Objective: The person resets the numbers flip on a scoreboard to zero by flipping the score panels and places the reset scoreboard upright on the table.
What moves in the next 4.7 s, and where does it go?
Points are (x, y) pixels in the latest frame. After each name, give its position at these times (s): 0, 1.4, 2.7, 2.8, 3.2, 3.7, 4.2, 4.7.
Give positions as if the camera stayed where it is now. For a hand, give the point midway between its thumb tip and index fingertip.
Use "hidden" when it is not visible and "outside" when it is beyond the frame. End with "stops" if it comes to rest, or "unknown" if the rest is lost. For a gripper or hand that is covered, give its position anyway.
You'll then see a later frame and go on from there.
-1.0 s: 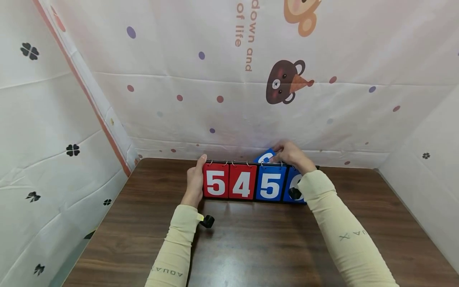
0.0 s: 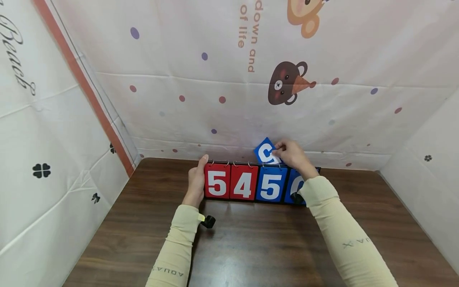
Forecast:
blue number card (5/4): (268, 152) (277, 151) (273, 186) stops
right hand: (277, 151) (285, 145) (280, 205) (279, 206) (276, 207) (272, 205) (270, 205) (267, 187)

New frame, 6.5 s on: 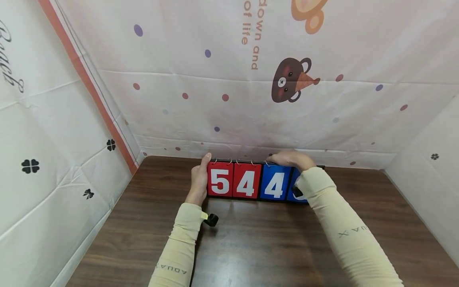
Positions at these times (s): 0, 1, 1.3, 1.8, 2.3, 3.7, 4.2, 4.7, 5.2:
blue number card (4/3): hidden (271, 158) (270, 157) (267, 154) (270, 147) (283, 154) (278, 174) (276, 183) (275, 186)
right hand: (271, 160) (278, 155) (278, 155) (278, 156) (281, 145) (291, 150) (289, 186) (280, 206) (276, 210)

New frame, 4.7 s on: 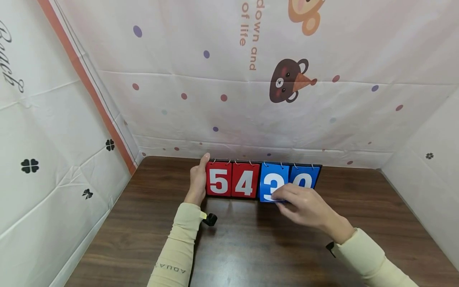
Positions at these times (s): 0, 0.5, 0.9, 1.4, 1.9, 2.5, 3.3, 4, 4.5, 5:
right hand: (278, 204) (274, 209) (275, 207) (274, 204) (273, 204) (272, 204) (267, 169) (272, 153) (269, 156) (269, 159)

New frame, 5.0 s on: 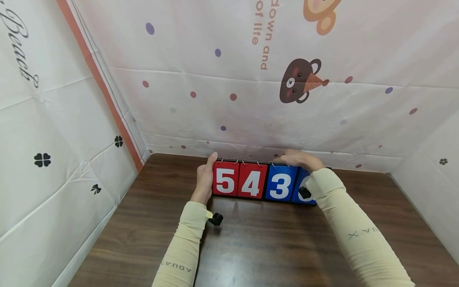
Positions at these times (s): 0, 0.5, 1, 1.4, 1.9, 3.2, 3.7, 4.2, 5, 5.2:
blue number card (3/2): hidden hidden (277, 158) (276, 157) (275, 155) (284, 140) (287, 145) (289, 158) (282, 182) (281, 184)
right hand: (277, 160) (280, 158) (284, 155) (284, 156) (286, 158) (297, 131) (295, 132) (295, 156) (288, 201) (285, 204)

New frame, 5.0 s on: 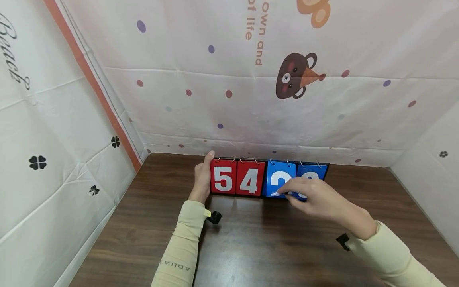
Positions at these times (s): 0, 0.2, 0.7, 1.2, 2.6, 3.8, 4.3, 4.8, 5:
right hand: (286, 198) (283, 201) (280, 204) (279, 200) (276, 184) (271, 148) unknown

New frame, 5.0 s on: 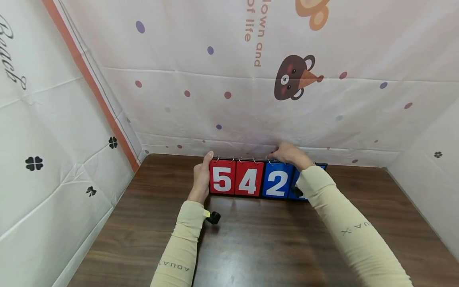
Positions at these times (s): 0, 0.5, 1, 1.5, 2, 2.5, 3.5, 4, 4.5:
blue number card (2/1): hidden (271, 156) (269, 153) (269, 151) (270, 149) (271, 146) (281, 141) (287, 151) (281, 172)
right hand: (272, 158) (277, 155) (279, 151) (279, 151) (280, 148) (282, 141) (290, 132) (295, 144) (294, 184)

